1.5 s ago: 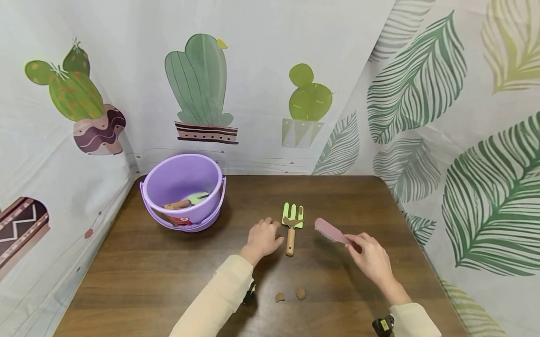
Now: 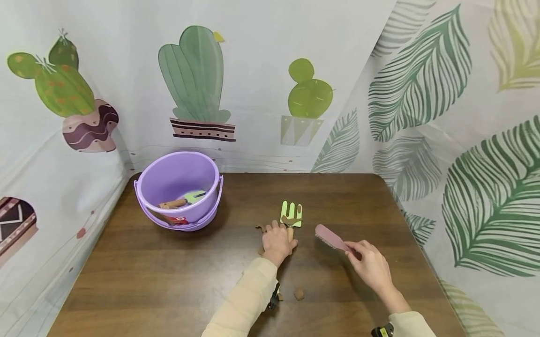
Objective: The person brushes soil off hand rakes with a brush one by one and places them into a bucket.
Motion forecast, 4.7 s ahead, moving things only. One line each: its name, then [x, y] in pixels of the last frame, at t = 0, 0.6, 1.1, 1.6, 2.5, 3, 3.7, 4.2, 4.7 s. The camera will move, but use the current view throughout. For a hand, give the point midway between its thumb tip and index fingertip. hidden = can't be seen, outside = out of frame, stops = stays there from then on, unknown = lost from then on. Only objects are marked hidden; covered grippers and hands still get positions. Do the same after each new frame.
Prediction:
green hand rake with wooden handle: [290, 225] [290, 224] [290, 224] [289, 224] [290, 223] [281, 227] [271, 230] [264, 235] [259, 244]
pink brush: [337, 242] [338, 242] [339, 242] [340, 242] [340, 241] [339, 241] [335, 241] [331, 240] [324, 238]
left hand: [291, 237] [284, 236] [281, 234] [280, 236] [277, 234] [267, 236] [256, 237] [247, 242] [241, 249]
right hand: [349, 250] [350, 250] [351, 251] [352, 251] [353, 250] [352, 249] [347, 250] [343, 249] [335, 245]

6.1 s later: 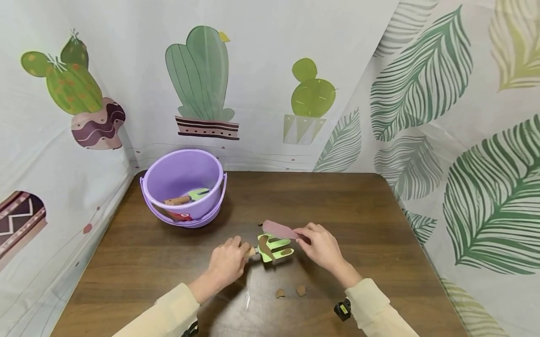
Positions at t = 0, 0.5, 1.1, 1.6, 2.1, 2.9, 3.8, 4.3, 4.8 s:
green hand rake with wooden handle: [262, 249] [266, 252] [263, 251] [260, 246] [261, 246] [263, 243] [259, 237] stops
pink brush: [285, 233] [275, 238] [276, 241] [277, 240] [281, 241] [278, 233] [283, 237] [281, 230] [276, 231]
left hand: [247, 255] [252, 257] [248, 256] [245, 252] [246, 250] stops
right hand: [298, 237] [287, 241] [287, 243] [290, 243] [294, 243] [290, 236] [297, 241] [294, 234] [289, 234]

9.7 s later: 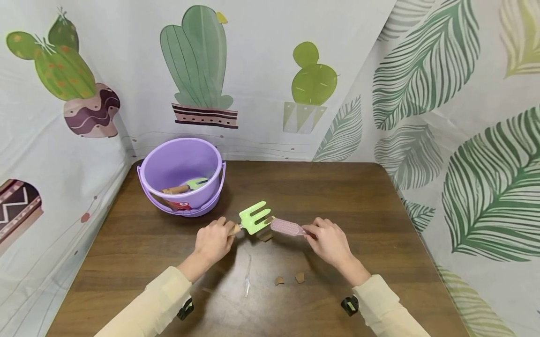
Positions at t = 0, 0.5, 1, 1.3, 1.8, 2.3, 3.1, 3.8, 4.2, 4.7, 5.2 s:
pink brush: [293, 228] [289, 224] [280, 228] [284, 228] [289, 227] [297, 225] [280, 229] [292, 225] [298, 225] stops
right hand: [307, 233] [303, 229] [294, 231] [296, 232] [303, 231] [311, 230] [293, 232] [305, 229] [311, 230] stops

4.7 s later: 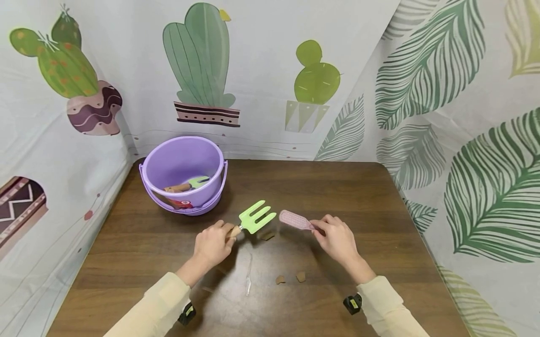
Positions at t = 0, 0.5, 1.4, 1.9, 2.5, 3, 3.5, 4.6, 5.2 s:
green hand rake with wooden handle: [246, 224] [246, 221] [249, 216] [252, 218] [252, 222] [255, 222] stops
pink brush: [300, 223] [302, 222] [301, 220] [300, 220] [296, 219] [292, 217] [278, 214] stops
left hand: [235, 235] [239, 235] [245, 235] [251, 236] [253, 239] [255, 239] stops
right hand: [315, 228] [315, 227] [314, 227] [313, 226] [309, 225] [303, 223] [290, 220] stops

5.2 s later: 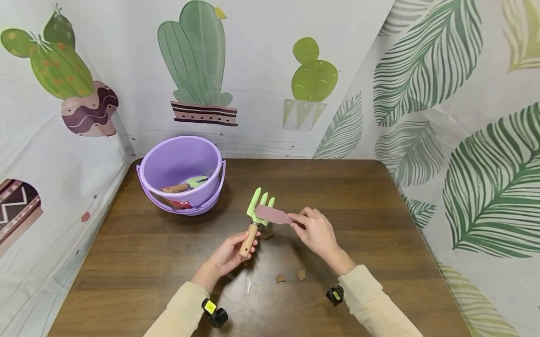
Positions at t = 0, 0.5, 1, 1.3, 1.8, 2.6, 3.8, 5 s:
green hand rake with wooden handle: [256, 219] [255, 219] [259, 223] [259, 222] [257, 219] [255, 219] [243, 212] [238, 212]
pink brush: [279, 217] [286, 217] [273, 219] [276, 218] [286, 217] [294, 218] [304, 217] [314, 221]
left hand: [255, 236] [255, 236] [259, 235] [259, 235] [257, 235] [253, 235] [240, 229] [228, 223]
right hand: [292, 221] [298, 221] [286, 223] [289, 223] [298, 222] [306, 223] [316, 223] [327, 227]

